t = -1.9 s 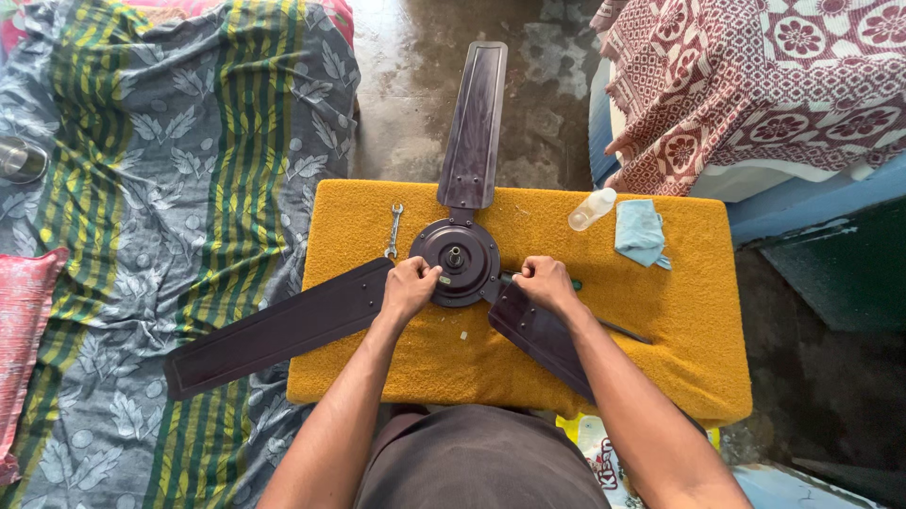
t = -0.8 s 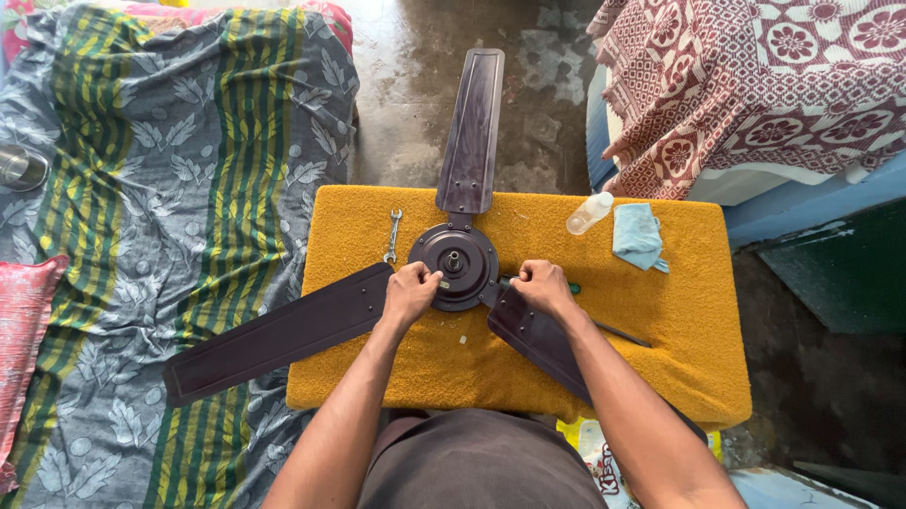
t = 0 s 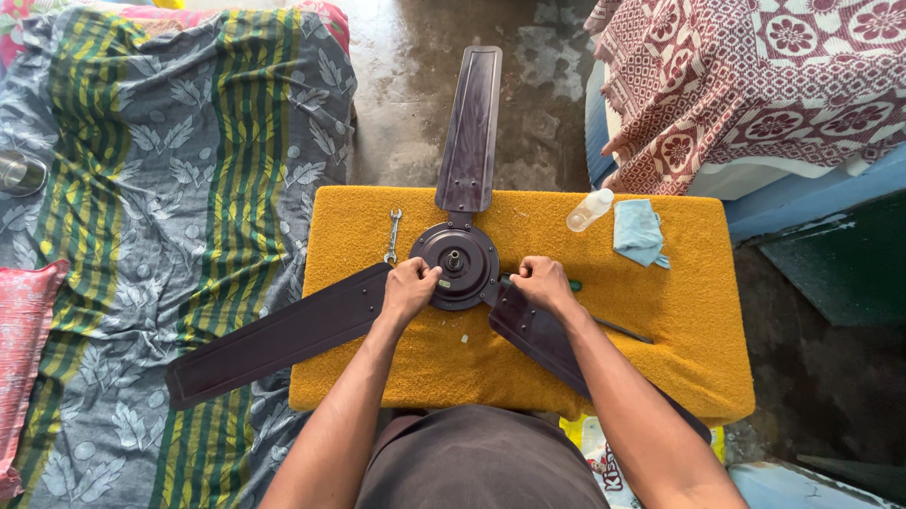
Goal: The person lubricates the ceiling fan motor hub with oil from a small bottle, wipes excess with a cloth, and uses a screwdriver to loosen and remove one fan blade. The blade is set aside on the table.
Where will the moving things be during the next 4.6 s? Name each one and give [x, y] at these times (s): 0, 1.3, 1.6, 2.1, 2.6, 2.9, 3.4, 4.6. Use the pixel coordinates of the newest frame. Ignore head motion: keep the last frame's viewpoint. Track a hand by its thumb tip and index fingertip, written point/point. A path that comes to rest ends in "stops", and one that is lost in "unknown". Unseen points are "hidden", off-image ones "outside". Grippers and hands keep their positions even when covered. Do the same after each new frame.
left hand: [437, 268]/[424, 283] [437, 266]/[424, 280] [438, 267]/[426, 281] [438, 268]/[425, 283] [442, 272]/[430, 286] [446, 274]/[433, 288] [461, 274]/[455, 276] [472, 339]/[475, 330]
right hand: [514, 277]/[527, 280] [515, 271]/[526, 271] [514, 271]/[525, 270] [514, 272]/[524, 272] [507, 279]/[518, 277] [505, 281]/[515, 280] [530, 271]/[529, 265] [540, 298]/[544, 297]

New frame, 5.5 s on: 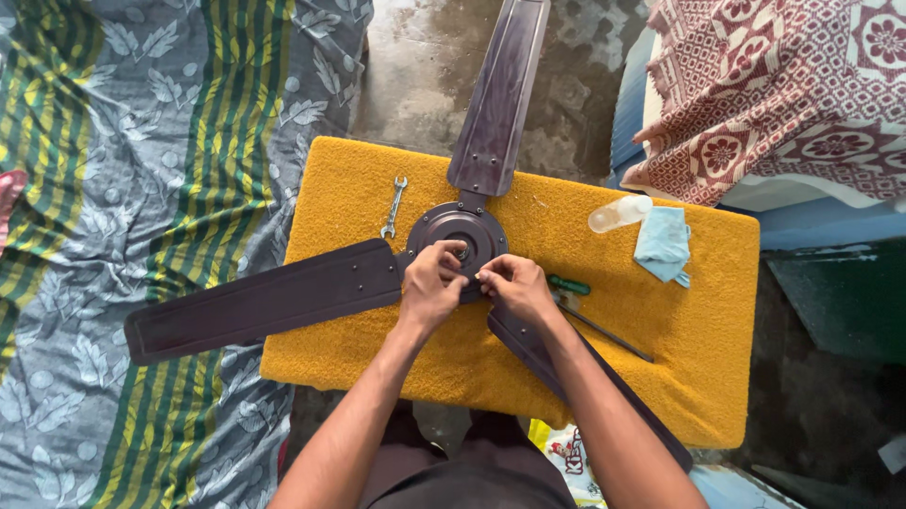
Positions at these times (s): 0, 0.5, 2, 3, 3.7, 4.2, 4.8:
small clear plastic oil bottle: [617, 215] [617, 215] [617, 215] [617, 215] [617, 216] [549, 239] [509, 264]
white bottle cap: [644, 205] [644, 205] [644, 205] [644, 205] [641, 205] [579, 218] [530, 231]
tiny whitish cloth scrap: [478, 276] [499, 259] [504, 274] [522, 284] [528, 313] stops
left hand: [464, 280]/[458, 247] [472, 295]/[447, 219] [471, 295]/[449, 222] [473, 295]/[449, 220] [474, 296]/[449, 222] [463, 271]/[435, 223] [517, 240]/[512, 216]
right hand: [483, 273]/[482, 273] [501, 256]/[504, 255] [508, 264]/[511, 263] [527, 261]/[527, 255] [611, 234]/[643, 211] [546, 254]/[557, 228] [502, 271]/[505, 237]

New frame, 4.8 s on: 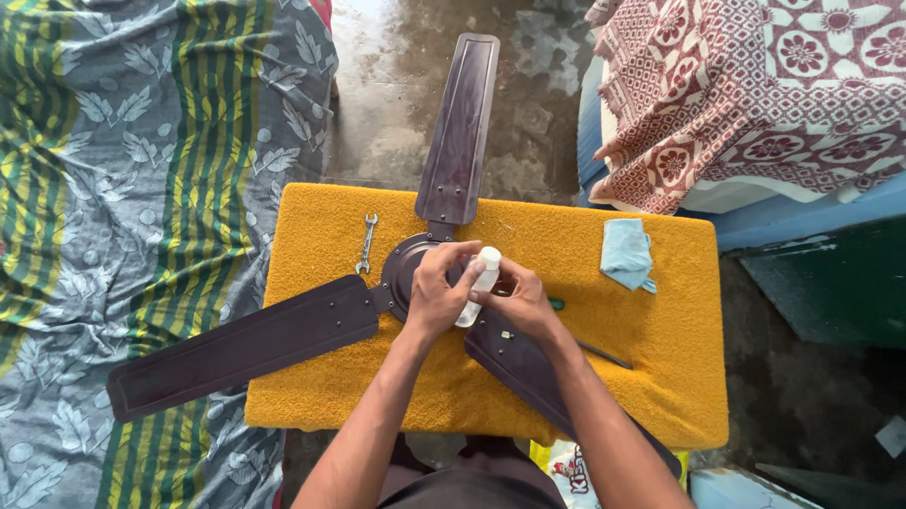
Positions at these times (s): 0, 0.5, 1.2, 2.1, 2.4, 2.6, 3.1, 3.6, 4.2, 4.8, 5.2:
small clear plastic oil bottle: [477, 290] [479, 308] [489, 292] [497, 279] [496, 271] [498, 268] [510, 260] [517, 258] [519, 256] [524, 255] [518, 261]
white bottle cap: [490, 257] [479, 281] [473, 283] [450, 271] [456, 278] [462, 274] [467, 270] [468, 270] [470, 271] stops
left hand: [482, 266]/[476, 244] [486, 286]/[485, 266] [487, 279]/[467, 274] [460, 281]/[447, 260] [466, 289]/[457, 263] [473, 281]/[461, 259] [478, 278]/[464, 255] [480, 278]/[466, 256] [481, 278]/[467, 255] stops
right hand: [473, 296]/[474, 263] [469, 314]/[473, 286] [474, 302]/[499, 269] [480, 292]/[494, 256] [484, 288]/[491, 249] [488, 284]/[491, 245] [509, 275]/[497, 241] [517, 274]/[499, 242] [517, 273]/[496, 242] [521, 271]/[498, 241] [512, 276]/[516, 238]

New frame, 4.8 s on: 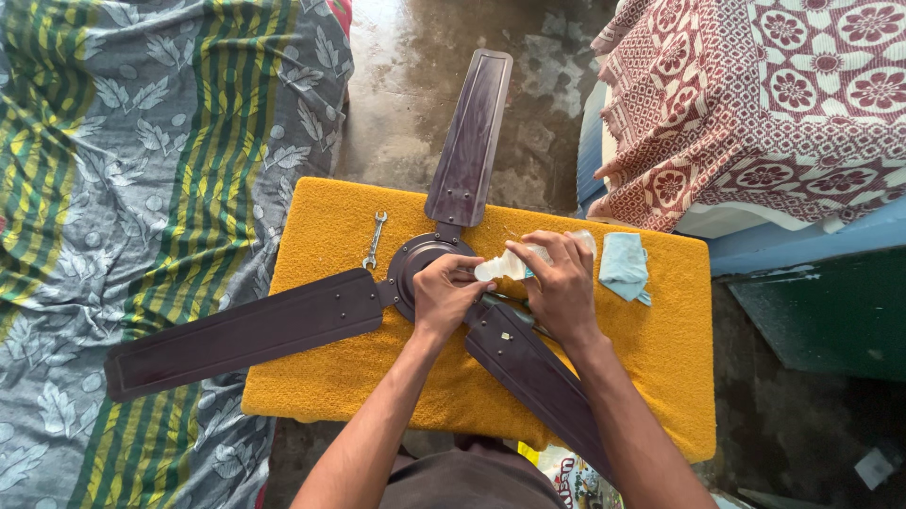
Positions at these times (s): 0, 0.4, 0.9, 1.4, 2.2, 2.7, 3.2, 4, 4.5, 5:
small clear plastic oil bottle: [535, 257] [527, 264] [563, 251] stops
white bottle cap: [484, 273] [486, 272] [472, 279] [472, 279] [482, 287] [490, 281] [490, 262] [483, 265] [483, 266] [484, 242]
left hand: [491, 281]/[480, 258] [494, 280]/[482, 258] [479, 289]/[471, 265] [481, 288]/[472, 264] [482, 288]/[478, 274] [444, 289]/[431, 266] [433, 313]/[404, 268] stops
right hand: [529, 274]/[509, 244] [519, 280]/[525, 243] [552, 255]/[574, 235] [572, 260]/[608, 258] [477, 292]/[485, 275] [485, 285]/[492, 267] [487, 267]/[492, 249] [481, 271]/[483, 253] [481, 272]/[483, 254] [482, 249]/[488, 233]

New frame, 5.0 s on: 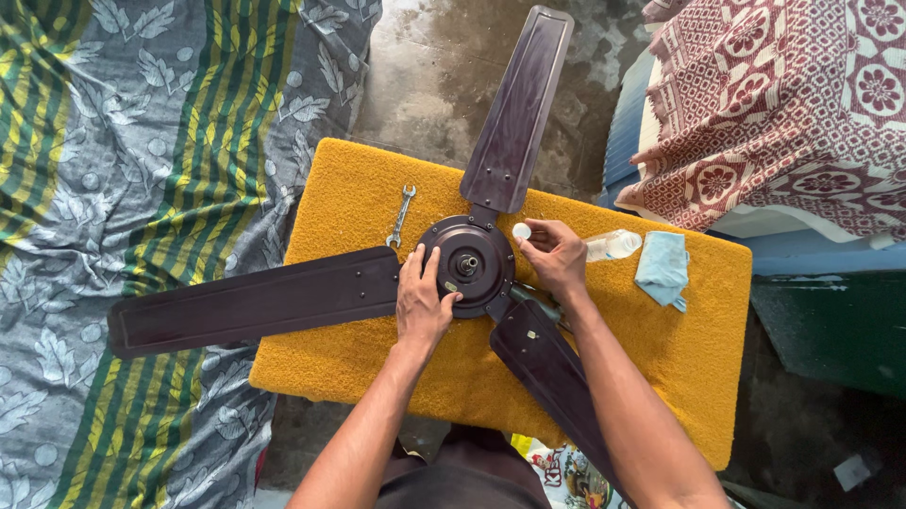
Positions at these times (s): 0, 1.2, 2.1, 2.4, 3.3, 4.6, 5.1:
small clear plastic oil bottle: [610, 246] [610, 246] [610, 246] [610, 246] [610, 246] [616, 249] [617, 264]
white bottle cap: [521, 232] [496, 223] [479, 215] [468, 216] [445, 221] [549, 292] [562, 281]
left hand: [458, 298]/[432, 248] [457, 297]/[434, 247] [457, 296]/[435, 247] [456, 297]/[435, 247] [453, 297]/[435, 246] [557, 301]/[549, 278] [570, 292]/[562, 265]
right hand: [518, 239]/[526, 222] [496, 229]/[500, 211] [478, 222]/[476, 205] [467, 223]/[469, 205] [444, 224]/[440, 210] [594, 256]/[618, 229] [586, 280]/[587, 246]

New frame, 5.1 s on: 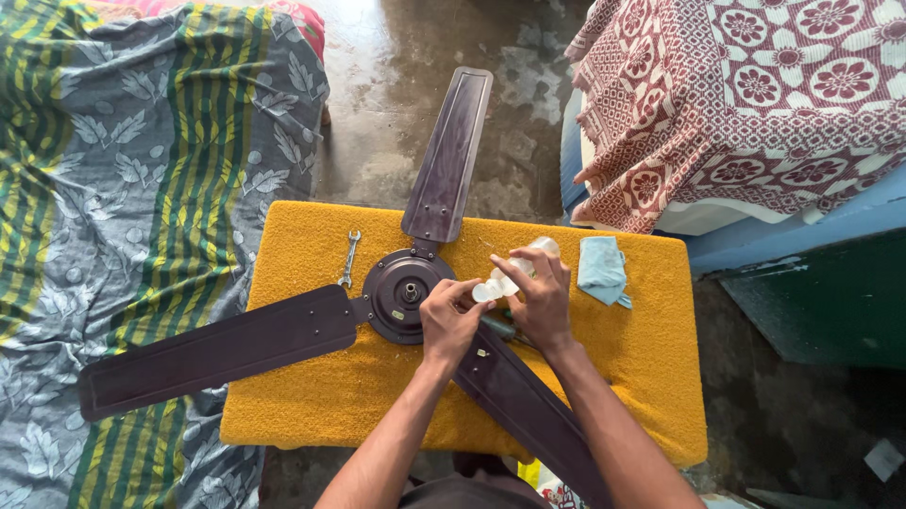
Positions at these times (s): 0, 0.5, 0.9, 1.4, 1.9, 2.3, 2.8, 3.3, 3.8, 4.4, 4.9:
white bottle cap: [483, 293] [479, 294] [478, 294] [479, 294] [475, 295] [472, 302] [463, 302] [460, 311] [456, 335] [468, 321] [464, 313]
left hand: [491, 302]/[480, 278] [489, 302]/[478, 279] [488, 302]/[478, 280] [488, 303]/[477, 281] [485, 306]/[473, 282] [482, 311]/[469, 286] [473, 312]/[461, 286] [474, 318]/[458, 300] [453, 341]/[450, 323] [405, 335]/[396, 322] [403, 336]/[386, 330]
right hand: [506, 289]/[494, 256] [516, 287]/[486, 252] [515, 287]/[483, 255] [516, 287]/[484, 254] [505, 291]/[513, 255] [511, 275]/[534, 257] [508, 280]/[534, 251] [512, 297]/[561, 271] [449, 348]/[461, 329] [462, 330]/[472, 311] [460, 320]/[464, 300]

